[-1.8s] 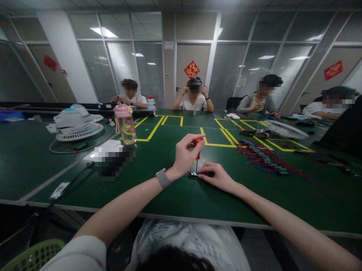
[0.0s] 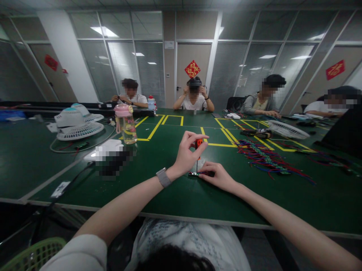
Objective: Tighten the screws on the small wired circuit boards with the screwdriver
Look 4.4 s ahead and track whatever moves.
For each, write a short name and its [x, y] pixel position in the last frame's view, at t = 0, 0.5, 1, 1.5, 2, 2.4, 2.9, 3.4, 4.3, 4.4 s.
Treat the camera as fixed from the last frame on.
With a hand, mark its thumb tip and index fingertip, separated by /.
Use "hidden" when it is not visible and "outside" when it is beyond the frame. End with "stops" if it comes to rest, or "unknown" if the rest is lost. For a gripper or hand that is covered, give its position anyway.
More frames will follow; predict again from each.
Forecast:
left hand: [206, 143]/[209, 138] [204, 142]/[208, 135] [202, 139]/[205, 131] [202, 139]/[207, 133] [198, 138]/[205, 132] [202, 140]/[205, 137] [195, 137]/[201, 133] [199, 138]/[203, 136] [194, 137]/[203, 134] [194, 136]/[202, 133]

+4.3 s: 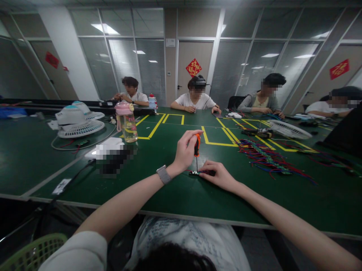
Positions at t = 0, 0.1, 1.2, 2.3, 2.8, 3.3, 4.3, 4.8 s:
left hand: [196, 135]/[204, 133] [196, 135]/[203, 132] [196, 135]/[204, 133] [196, 136]/[204, 130] [202, 138]/[206, 135] stops

